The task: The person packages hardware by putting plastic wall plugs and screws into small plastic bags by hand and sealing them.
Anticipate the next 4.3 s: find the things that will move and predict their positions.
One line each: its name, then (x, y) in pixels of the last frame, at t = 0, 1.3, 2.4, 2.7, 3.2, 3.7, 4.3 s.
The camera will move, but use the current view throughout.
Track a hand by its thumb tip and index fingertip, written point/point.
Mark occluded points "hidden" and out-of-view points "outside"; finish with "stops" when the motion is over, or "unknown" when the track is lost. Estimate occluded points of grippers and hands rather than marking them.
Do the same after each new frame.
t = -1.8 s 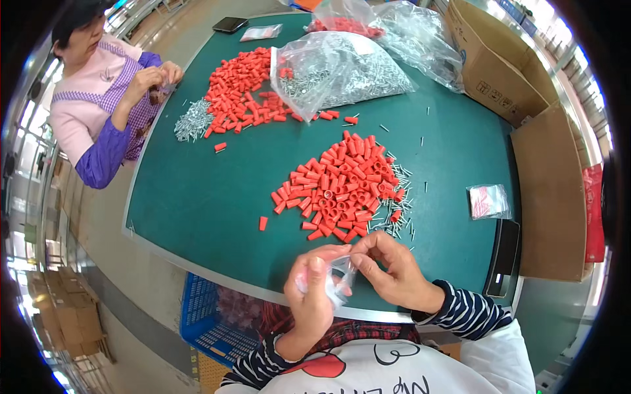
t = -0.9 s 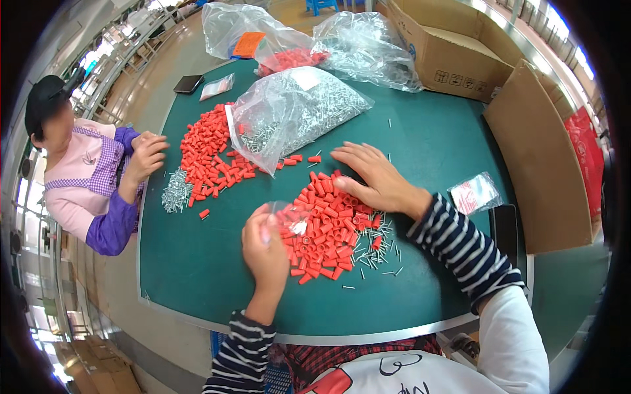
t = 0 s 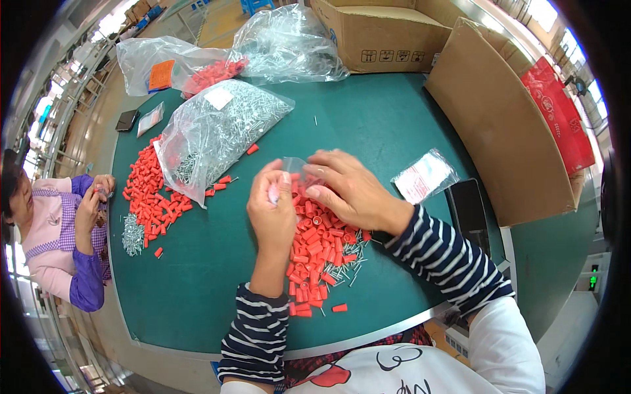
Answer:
small clear zip bag: (298, 171) (295, 303) (293, 314) (292, 318) (316, 339) (311, 313) (312, 310)
folded bunch of small zip bags: (273, 193) (269, 336) (272, 339) (272, 348) (299, 353) (293, 330) (296, 325)
pile of red wall plugs and screws: (321, 241) (317, 221) stops
left hand: (285, 174)/(283, 174) (294, 314)/(288, 314) (283, 320)/(282, 325) (284, 330)/(280, 332) (326, 349)/(313, 325) (328, 320)/(303, 303) (327, 318)/(304, 299)
right hand: (310, 197)/(306, 179) (304, 296)/(301, 287) (305, 325)/(305, 317) (318, 328)/(304, 320) (338, 350)/(322, 345) (347, 283)/(348, 272) (347, 273)/(347, 266)

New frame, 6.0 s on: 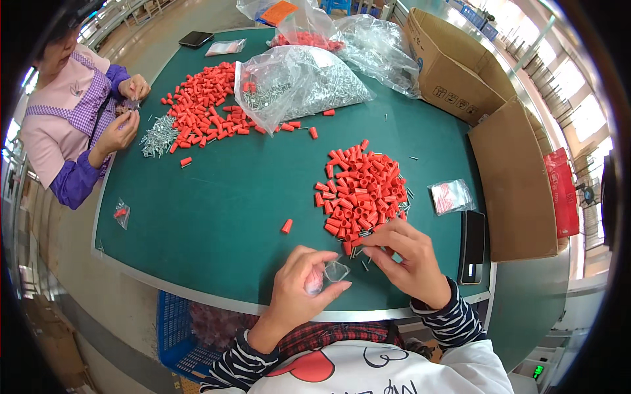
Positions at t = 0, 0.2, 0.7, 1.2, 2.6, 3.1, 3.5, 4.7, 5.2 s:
small clear zip bag: (335, 270) (333, 276) (335, 274) (333, 270) (335, 277) (318, 282) (223, 251) (212, 242) (212, 242)
folded bunch of small zip bags: (314, 282) (311, 289) (313, 287) (313, 282) (289, 298) (271, 299) (191, 291) (283, 290) (285, 289)
pair of red wall plugs: hidden hidden hidden (341, 272) hidden hidden (228, 253) (217, 245) (217, 245)
left hand: (344, 285)/(333, 258) (343, 290)/(330, 263) (344, 288)/(330, 259) (343, 283)/(330, 253) (324, 279)/(315, 275) (308, 288)/(302, 283) (209, 266)/(205, 261) (291, 266)/(310, 259) (315, 274)/(315, 261)
right hand: (364, 259)/(364, 247) (363, 249)/(361, 239) (346, 259)/(346, 247) (348, 284)/(339, 264) (344, 278)/(345, 273) (330, 285)/(330, 281) (325, 277)/(324, 268) (331, 277)/(329, 271) (338, 277)/(332, 269)

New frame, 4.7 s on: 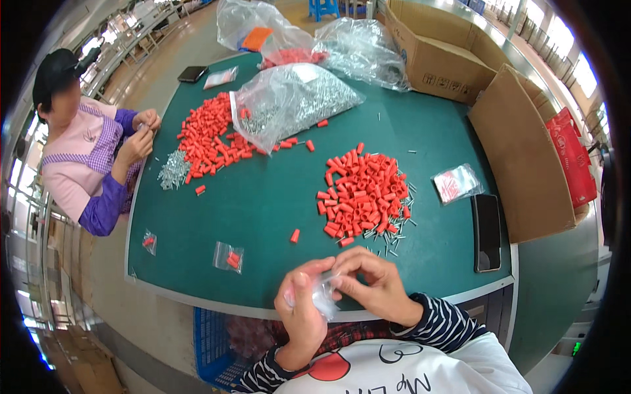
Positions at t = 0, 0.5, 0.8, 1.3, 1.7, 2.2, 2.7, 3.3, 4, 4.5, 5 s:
small clear zip bag: (326, 292) (336, 286) (341, 287) (328, 274) (334, 277) (335, 287) (339, 283) (338, 296) (341, 278) stops
folded bunch of small zip bags: (293, 295) (297, 295) (300, 299) (300, 303) (306, 304) (298, 300) (313, 311) (322, 307) (320, 293) (321, 289) (322, 288)
few silver screws: hidden hidden hidden hidden hidden hidden hidden hidden hidden (371, 241) (349, 274)
left hand: (296, 273)/(317, 265) (323, 279)/(324, 267) (330, 285)/(329, 275) (332, 289)/(321, 287) (335, 292)/(329, 288) (320, 288)/(317, 288) (339, 296)/(332, 285) (347, 308)/(342, 275) (348, 290)/(339, 259) (350, 288)/(336, 262) (349, 285)/(335, 260)
right hand: (336, 280)/(334, 275) (344, 279)/(339, 272) (346, 282)/(342, 275) (341, 286)/(338, 277) (342, 289)/(344, 284) (344, 295)/(348, 291) (351, 298)/(343, 289) (367, 301)/(353, 293) (375, 250)/(378, 244) (375, 245)/(372, 237) (354, 282)/(348, 272)

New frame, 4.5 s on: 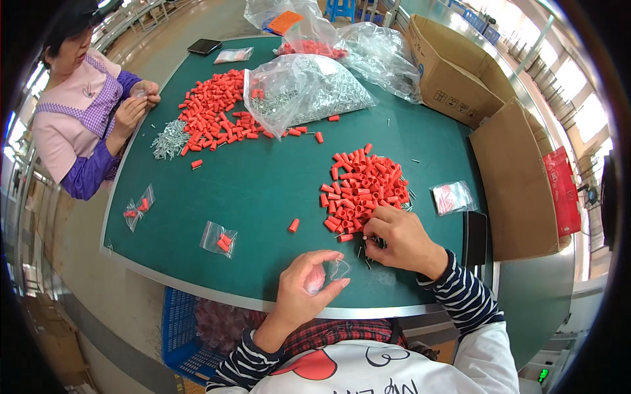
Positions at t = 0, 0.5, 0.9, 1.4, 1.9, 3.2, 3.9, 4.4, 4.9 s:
small clear zip bag: (338, 269) (338, 268) (335, 269) (332, 270) (335, 269) (323, 260) (323, 264) (325, 269) (333, 268)
folded bunch of small zip bags: (314, 281) (315, 281) (317, 284) (319, 287) (328, 288) (303, 276) (305, 278) (301, 279) (290, 285)
pair of red wall plugs: hidden hidden hidden hidden hidden (330, 213) (330, 267) (324, 268) (333, 271)
few silver screws: (369, 239) (348, 268) (340, 270) hidden hidden hidden hidden hidden hidden
left hand: (343, 283)/(335, 255) (343, 280)/(334, 253) (339, 279)/(334, 255) (338, 280)/(336, 254) (343, 284)/(343, 254) (332, 273)/(316, 240) (330, 276)/(318, 243) (338, 278)/(320, 256) (321, 269)/(317, 265)
right hand: (371, 244)/(370, 235) (352, 277)/(349, 266) (353, 279)/(347, 272) (340, 280)/(338, 275) (338, 273)/(339, 270) (341, 239)/(328, 226) (335, 278)/(320, 254) (333, 280)/(328, 261) (344, 266)/(343, 259)

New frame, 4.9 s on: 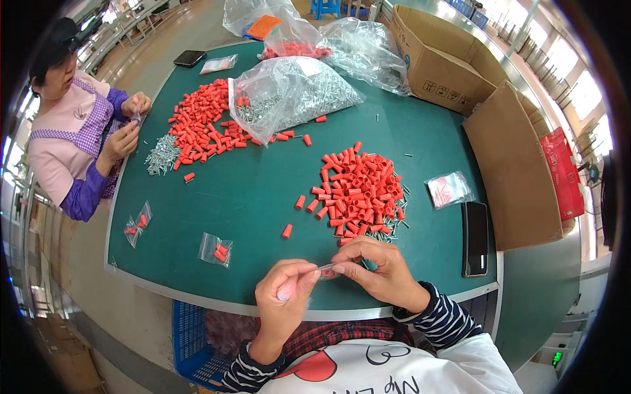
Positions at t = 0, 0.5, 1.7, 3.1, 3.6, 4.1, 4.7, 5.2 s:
small clear zip bag: (328, 271) (335, 270) (224, 259) stops
small clear zip bag: hidden hidden hidden (342, 291) (331, 279) (331, 281) (326, 281) (332, 276)
folded bunch of small zip bags: (286, 291) (304, 293) (293, 310) (295, 297) (295, 306) (306, 306) (293, 299) (302, 304)
pair of red wall plugs: (328, 274) (336, 272) (226, 260) stops
left hand: (316, 273)/(312, 269) (327, 276)/(324, 269) (312, 288)/(313, 270) (328, 288)/(326, 279) (330, 290)/(317, 287) (331, 294)/(322, 291) (325, 289)/(322, 283) (334, 292)/(331, 282)
right hand: (338, 269)/(336, 262) (343, 269)/(346, 266) (313, 299)/(310, 283) (344, 279)/(343, 273) (342, 285)/(341, 273) (334, 290)/(334, 281) (338, 288)/(338, 280) (338, 292)/(343, 281)

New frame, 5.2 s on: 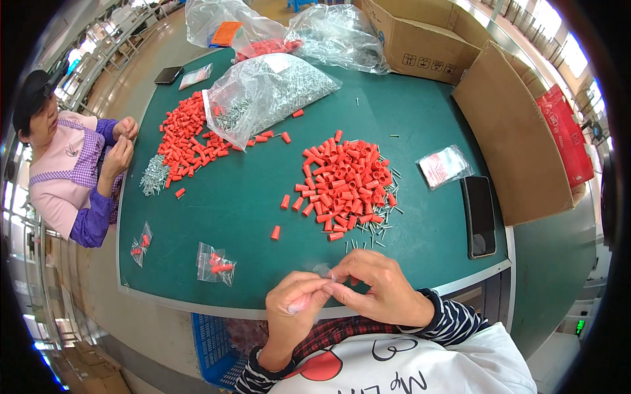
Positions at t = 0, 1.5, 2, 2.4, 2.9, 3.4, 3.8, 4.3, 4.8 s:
small clear zip bag: (324, 274) (322, 264) (342, 281) (328, 280) (322, 275) stops
folded bunch of small zip bags: (298, 304) (297, 299) (320, 306) (304, 296) (301, 290) stops
left hand: (329, 290)/(325, 280) (315, 282)/(311, 280) (345, 305)/(342, 270) (336, 296)/(326, 266) (333, 289)/(318, 262) stops
right hand: (331, 290)/(336, 279) (336, 291)/(330, 282) (356, 300)/(346, 293) (363, 284)/(358, 273) (342, 257)/(359, 247) (344, 248)/(350, 240) (361, 261)/(361, 241) (350, 253)/(353, 247) (383, 244)/(380, 236)

